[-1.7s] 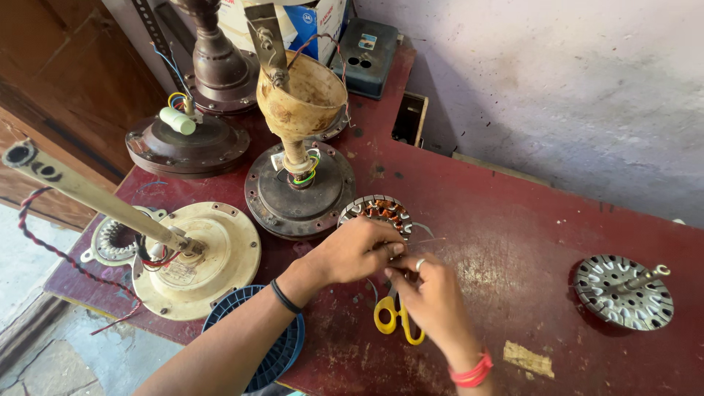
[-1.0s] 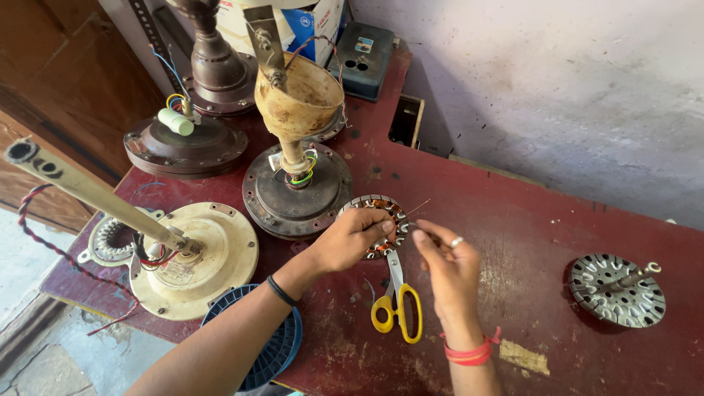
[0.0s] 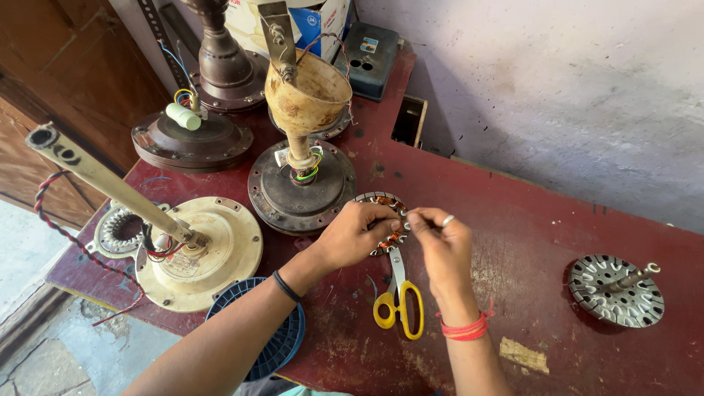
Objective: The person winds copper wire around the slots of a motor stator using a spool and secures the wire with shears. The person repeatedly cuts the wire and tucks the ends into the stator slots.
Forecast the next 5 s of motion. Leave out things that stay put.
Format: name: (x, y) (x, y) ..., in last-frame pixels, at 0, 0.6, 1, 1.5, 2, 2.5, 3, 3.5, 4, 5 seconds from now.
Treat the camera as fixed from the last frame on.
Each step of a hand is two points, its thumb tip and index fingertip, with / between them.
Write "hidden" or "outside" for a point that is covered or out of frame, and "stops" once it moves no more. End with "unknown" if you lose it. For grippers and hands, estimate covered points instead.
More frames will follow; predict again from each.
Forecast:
yellow-handled scissors: (399, 293) (399, 293) (399, 293) (399, 293) (399, 293) (399, 293) (399, 293) (420, 291) (448, 267) (426, 279)
thin copper wire strand: (404, 218) (403, 227) (399, 229) (404, 232) (404, 217) (400, 225) (399, 217) (396, 210) (402, 205) (388, 209)
left hand: (399, 225)/(397, 225) (393, 226)/(398, 225) (394, 229)/(401, 226) (395, 229)/(400, 228) (392, 230)/(396, 227) (386, 232)/(394, 228) (387, 218)/(395, 216) (388, 214)/(386, 215) (387, 207)/(385, 209) (383, 213)/(390, 201)
right hand: (414, 215)/(412, 211) (409, 237)/(409, 230) (403, 235)/(406, 232) (405, 239)/(412, 240) (406, 230)/(411, 228) (403, 235)/(408, 233) (414, 287)/(414, 279) (419, 317)/(436, 285) (432, 312)/(454, 268) (414, 303)/(433, 271)

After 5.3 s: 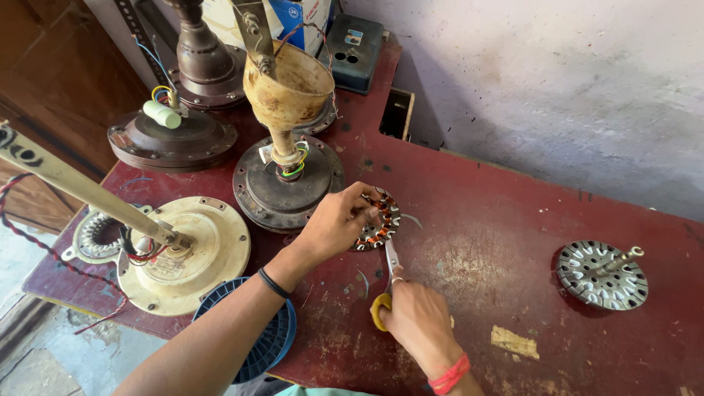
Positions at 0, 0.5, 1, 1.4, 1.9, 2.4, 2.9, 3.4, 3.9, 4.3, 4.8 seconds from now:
yellow-handled scissors: (392, 282) (380, 290) (364, 298) stops
thin copper wire strand: hidden hidden hidden (295, 304) (324, 277) (352, 234) (352, 230) (363, 229) (363, 227) (362, 227) (366, 223)
left hand: (375, 209)/(375, 198) (364, 189)/(369, 179) (342, 204)/(336, 210) (342, 206)/(348, 207) (349, 198)/(354, 191) (347, 201)/(353, 199) (352, 202)/(352, 207) (357, 229)/(362, 229) stops
right hand: (380, 308)/(401, 275) (372, 298)/(377, 277) (360, 252)/(359, 244) (306, 288)/(305, 296) (332, 280)/(331, 275) (353, 242)/(352, 243) (353, 245)/(352, 239) (371, 234)/(367, 228) (376, 232)/(372, 231) (370, 232)/(369, 225) (377, 227)/(371, 223)

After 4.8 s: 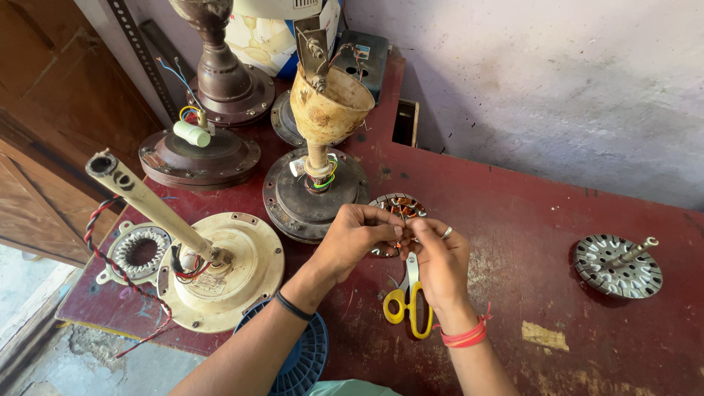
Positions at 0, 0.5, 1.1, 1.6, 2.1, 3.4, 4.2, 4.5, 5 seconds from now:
thin copper wire strand: (406, 224) (401, 226) (405, 225) (403, 225) (404, 226) (405, 240) stops
left hand: (398, 230)/(404, 227) (401, 231)/(399, 221) (400, 233)/(406, 219) (400, 229)/(409, 217) (401, 230)/(408, 206) (405, 241)/(412, 212) (400, 245)/(410, 213) stops

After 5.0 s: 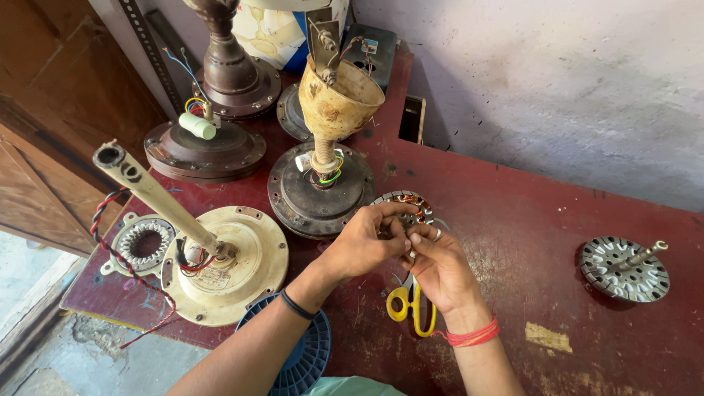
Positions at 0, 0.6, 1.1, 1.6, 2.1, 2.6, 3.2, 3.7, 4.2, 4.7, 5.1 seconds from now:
blue spool of copper wire: (287, 344) (287, 344) (287, 344) (287, 344) (296, 324) (373, 298) (376, 302) (322, 297) (327, 311) stops
thin copper wire strand: (409, 241) (409, 241) (381, 279) (375, 287) (389, 263) (403, 240) (393, 246) (395, 246) (370, 256) (371, 193) (404, 200)
left hand: (406, 246)/(417, 214) (408, 247)/(418, 214) (378, 208)/(393, 186) (331, 282)/(339, 270) (291, 378)/(312, 295) (340, 281)/(325, 219) (362, 303)/(355, 234) (337, 350)/(345, 268) (369, 293)/(357, 262) (366, 185)/(370, 178) (388, 201)/(390, 197)
right hand: (418, 238)/(415, 234) (418, 238)/(414, 236) (427, 238)/(417, 240) (455, 268)/(450, 271) (385, 328)/(371, 307) (412, 222)/(409, 220) (395, 240)/(399, 233) (396, 226)/(398, 227) (383, 203)/(386, 207) (381, 188)/(387, 189) (420, 194)/(420, 200)

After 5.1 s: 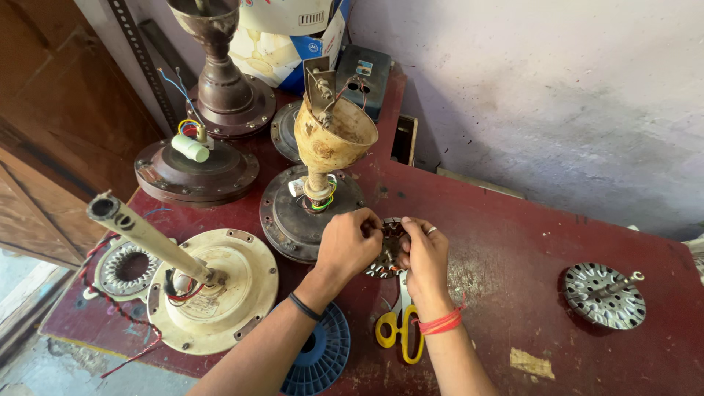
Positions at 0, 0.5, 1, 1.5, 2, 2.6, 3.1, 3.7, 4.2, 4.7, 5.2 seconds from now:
blue spool of copper wire: (309, 348) (309, 348) (309, 348) (309, 348) (309, 348) (309, 348) (309, 342) (332, 347) (344, 233) (312, 330) (313, 358)
thin copper wire strand: (391, 228) (385, 257) (382, 225) (380, 204) (392, 221) (371, 318) (377, 312) (384, 304) (332, 292) (375, 278) (378, 275)
left hand: (375, 230)/(377, 224) (385, 235)/(373, 245) (367, 210)/(362, 219) (372, 204)/(367, 206) (378, 216)/(375, 219) (386, 219)/(369, 233) outside/(333, 325) (320, 336)/(328, 280) (354, 242)/(308, 196) (324, 352)/(326, 268) (379, 328)/(353, 317)
right hand: (406, 221)/(406, 227) (380, 280)/(379, 285) (398, 234)/(400, 228) (387, 202)/(389, 199) (408, 223)/(410, 229) (380, 332)/(379, 324) (453, 294)/(456, 281) (412, 290)/(404, 297) (338, 318)/(336, 305) (384, 271)/(387, 266) (386, 267)/(387, 258)

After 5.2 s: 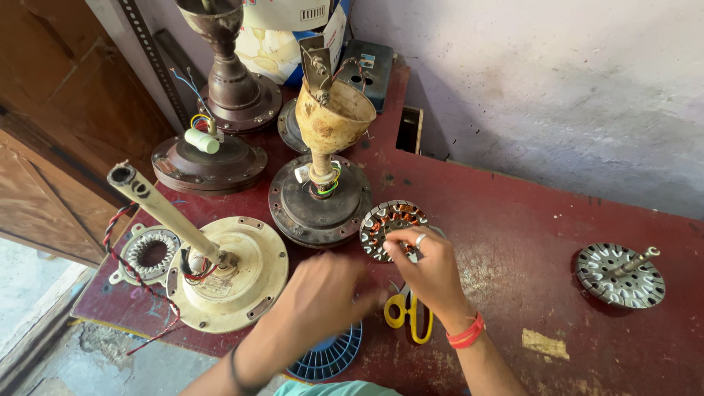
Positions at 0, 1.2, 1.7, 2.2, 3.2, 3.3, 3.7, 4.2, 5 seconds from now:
thin copper wire strand: (381, 253) (382, 198) (387, 196) (394, 202) (369, 272) (370, 272) (367, 259) (390, 194) (361, 262)
left hand: (382, 300)/(357, 292) (373, 193)/(365, 199) (380, 192)/(374, 195) (388, 202)/(380, 202) (373, 205)/(370, 206) (367, 201)/(365, 203) (385, 187)/(384, 187) (391, 198)/(395, 180) (373, 190)/(379, 178)
right hand: (388, 246)/(389, 237) (393, 208)/(390, 185) (392, 194)/(391, 193) (405, 209)/(406, 209) (378, 283)/(378, 277) (378, 284)/(379, 278) (387, 269)/(389, 264) (399, 196)/(397, 186) (364, 281)/(365, 286)

